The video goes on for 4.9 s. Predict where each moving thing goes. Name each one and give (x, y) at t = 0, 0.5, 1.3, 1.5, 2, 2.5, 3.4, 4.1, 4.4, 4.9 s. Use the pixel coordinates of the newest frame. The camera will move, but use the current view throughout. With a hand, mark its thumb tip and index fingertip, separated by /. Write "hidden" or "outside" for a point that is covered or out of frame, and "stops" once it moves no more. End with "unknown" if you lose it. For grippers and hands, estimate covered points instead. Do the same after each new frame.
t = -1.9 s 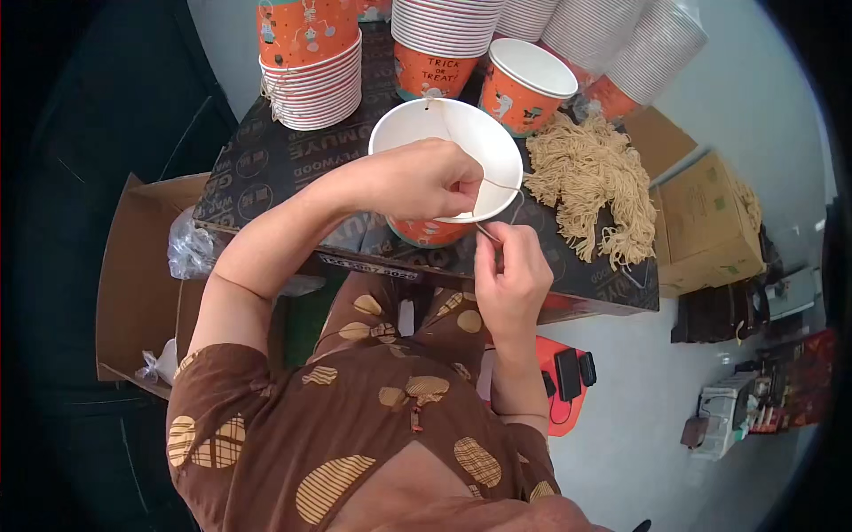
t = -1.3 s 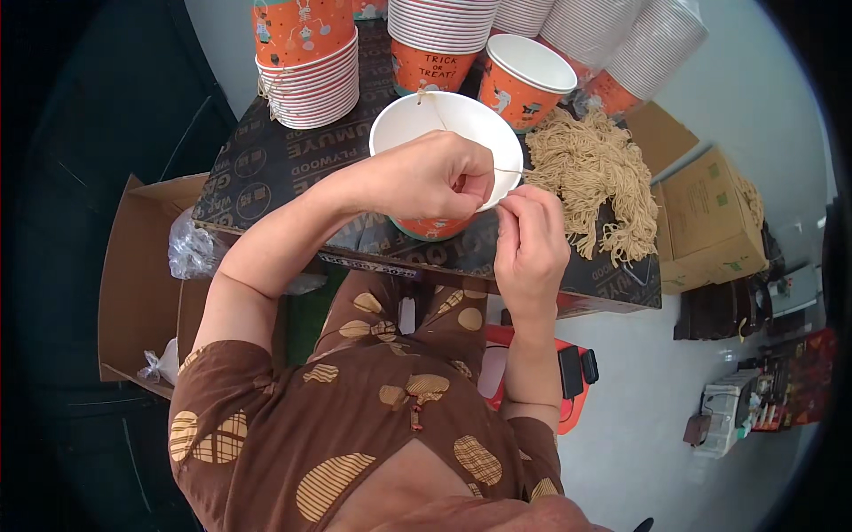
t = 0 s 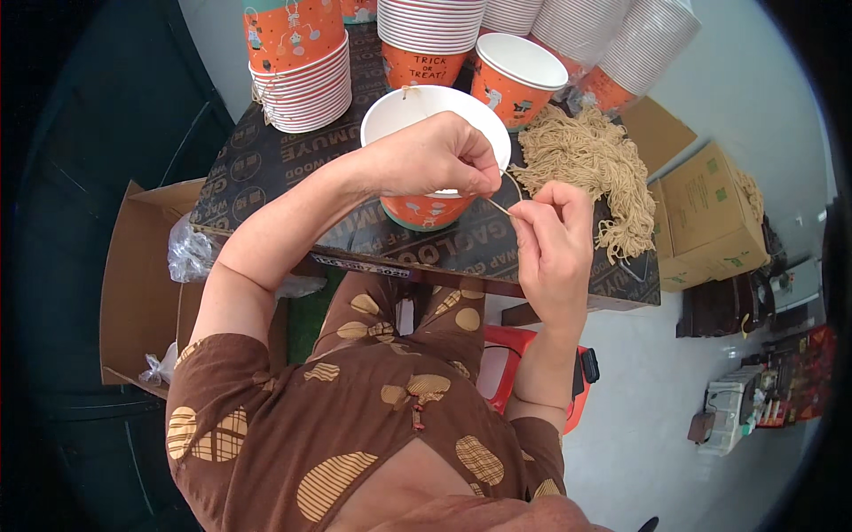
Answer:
piece of tan twine: (514, 186) (511, 183) (505, 167) (497, 177) (493, 181) (488, 189) (494, 182) (497, 174) (495, 174) (497, 181)
left hand: (485, 191)/(488, 192) (485, 184)/(489, 182) (494, 176)/(493, 183) (492, 175)/(493, 177) (493, 176)/(493, 178) (489, 176)/(492, 176) (488, 180)/(491, 175) (488, 182)/(493, 172) (491, 179)/(493, 169) (493, 176)/(488, 185)
right hand: (516, 219)/(522, 209) (527, 192)/(533, 182) (519, 183)/(521, 167) (504, 194)/(508, 180) (500, 190)/(503, 182) (486, 201)/(494, 196) (492, 196)/(500, 194) (489, 191)/(501, 182) stops

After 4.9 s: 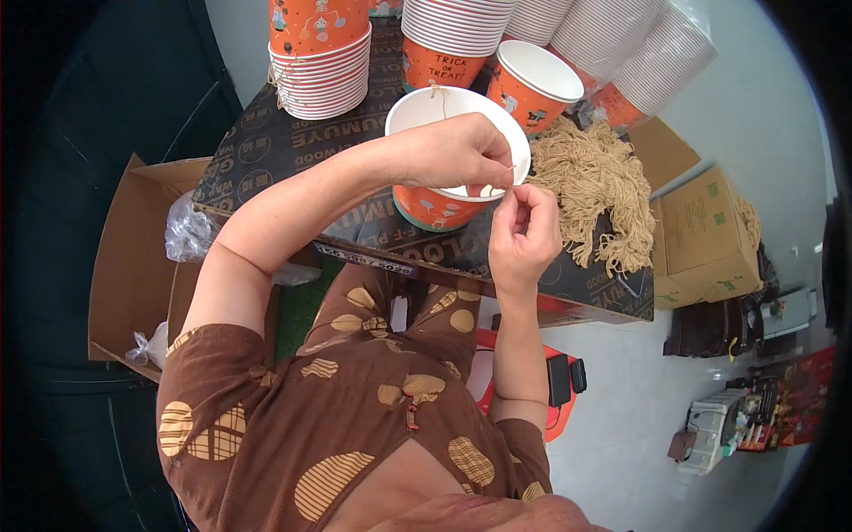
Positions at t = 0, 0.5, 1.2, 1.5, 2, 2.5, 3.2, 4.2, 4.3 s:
left hand: (506, 181)/(500, 189) (504, 185)/(494, 193) (498, 190)/(491, 191) (495, 192)/(491, 187) (496, 185)/(490, 178) (498, 185)/(493, 179) (496, 177)/(490, 179) (495, 172)/(486, 173) (492, 172)/(484, 173)

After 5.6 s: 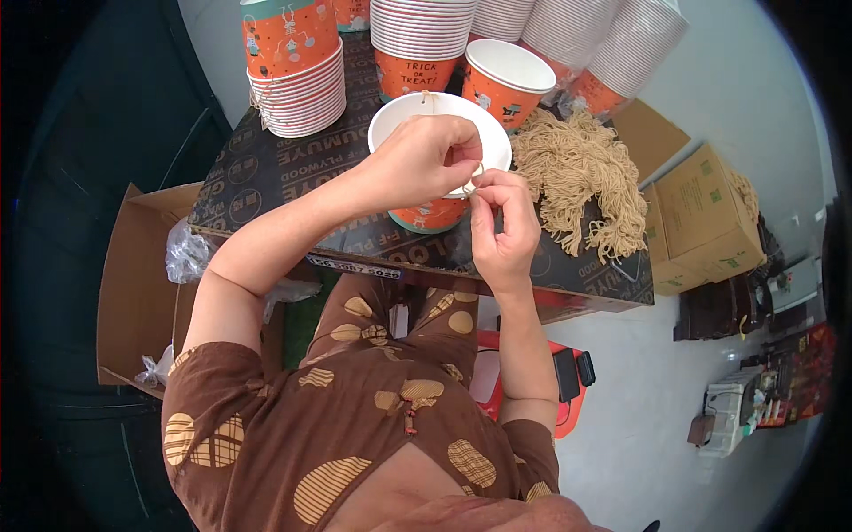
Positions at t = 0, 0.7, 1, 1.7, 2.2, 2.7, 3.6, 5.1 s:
left hand: (465, 166)/(464, 161) (457, 174)/(460, 166) (456, 173)/(457, 166) (456, 169)/(454, 162) (443, 192)/(449, 190) (448, 198)/(453, 196) (452, 184)/(462, 180) (459, 205)/(458, 195)

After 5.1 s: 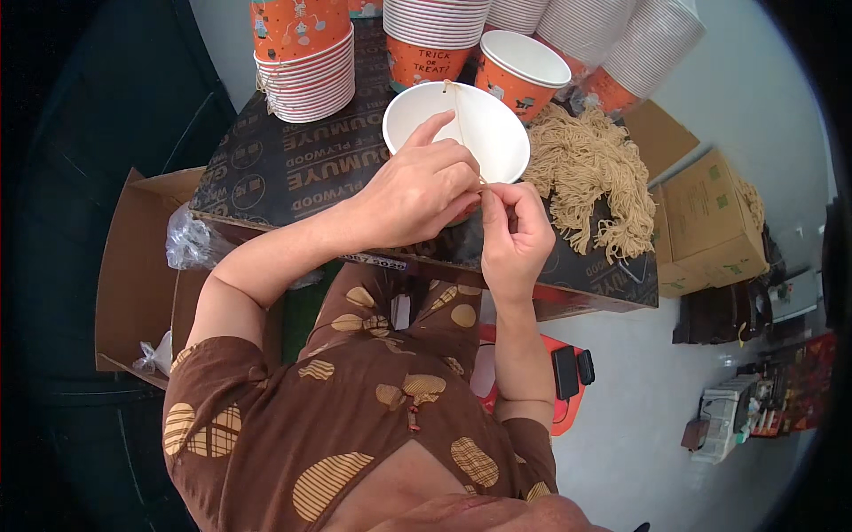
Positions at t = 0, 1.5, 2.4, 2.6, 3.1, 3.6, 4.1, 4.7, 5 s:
orange Halloween paper bucket: (454, 153) (465, 154) (468, 157) (470, 159) (470, 150) (482, 180) (478, 179) (471, 179) (270, 143)
piece of tan twine: (479, 176) (509, 164) (530, 192) (525, 205) (524, 200) (490, 162) (490, 162) (490, 162) hidden
left hand: (470, 198)/(470, 187) (456, 193)/(460, 191) (460, 175)/(452, 173) (458, 178)/(450, 175) (462, 161)/(456, 165) (402, 146)/(430, 138) (483, 97)/(483, 96) (413, 206)/(406, 197) (196, 142)/(197, 159)
right hand: (484, 194)/(487, 192) (529, 188)/(532, 188) (517, 234)/(522, 231) (509, 252)/(509, 244) (515, 240)/(515, 233) (552, 253)/(565, 233) (545, 249)/(543, 239) (538, 250)/(535, 243) (536, 250)/(532, 242)

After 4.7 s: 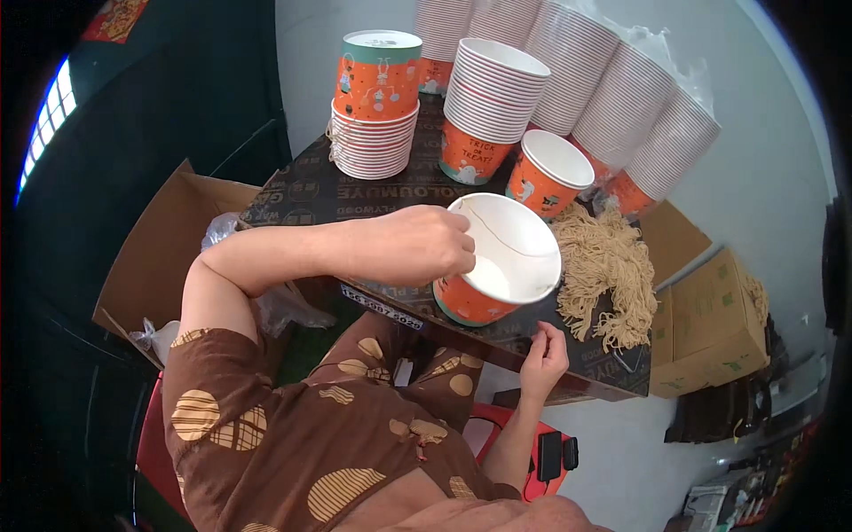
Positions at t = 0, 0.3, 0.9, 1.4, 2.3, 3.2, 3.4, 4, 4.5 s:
orange Halloween paper bucket: (495, 259) (340, 187) (293, 9) (378, 7) (383, 65) stops
left hand: (444, 271)/(440, 263) (278, 163)/(274, 177) (299, 6)/(299, 6) (392, 12)/(391, 14) (427, 136)/(435, 145) (494, 234)/(488, 245) (497, 230)/(490, 238) (525, 164)/(529, 161) (549, 183)/(553, 175)

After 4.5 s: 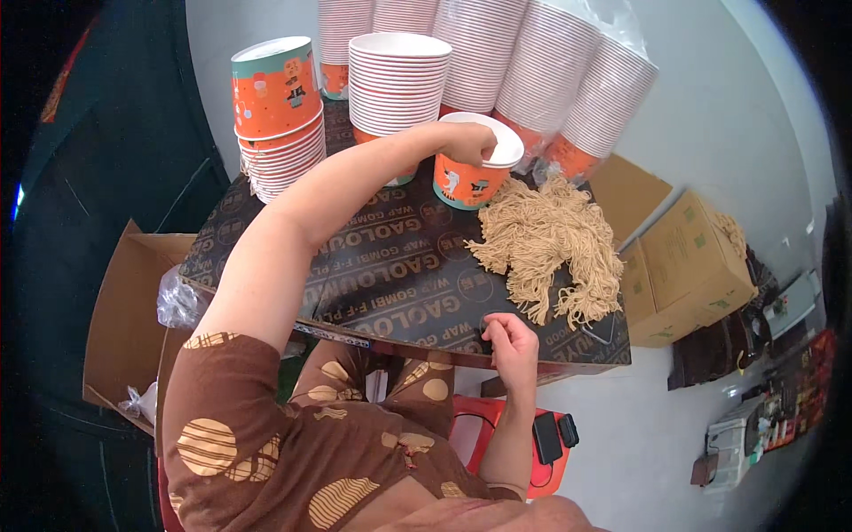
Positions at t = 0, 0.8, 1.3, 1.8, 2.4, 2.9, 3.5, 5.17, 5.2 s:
orange Halloween paper bucket: (477, 157) (476, 158) (477, 159) (475, 158) (478, 152) (482, 133) (465, 150) (375, 218) (375, 218)
left hand: (477, 165)/(480, 156) (471, 172)/(471, 159) (475, 174)/(473, 160) (472, 168)/(471, 161) (474, 167)/(471, 154) (485, 147)/(480, 130) (432, 182)/(439, 174) (293, 256)/(294, 241) (292, 257)/(294, 242)
right hand: (493, 321)/(486, 319) (492, 324)/(486, 321) (490, 325)/(484, 320) (489, 325)/(484, 320) (488, 326)/(484, 320) (489, 324)/(484, 320) (491, 324)/(487, 319) (588, 339)/(589, 336) (588, 338)/(589, 335)

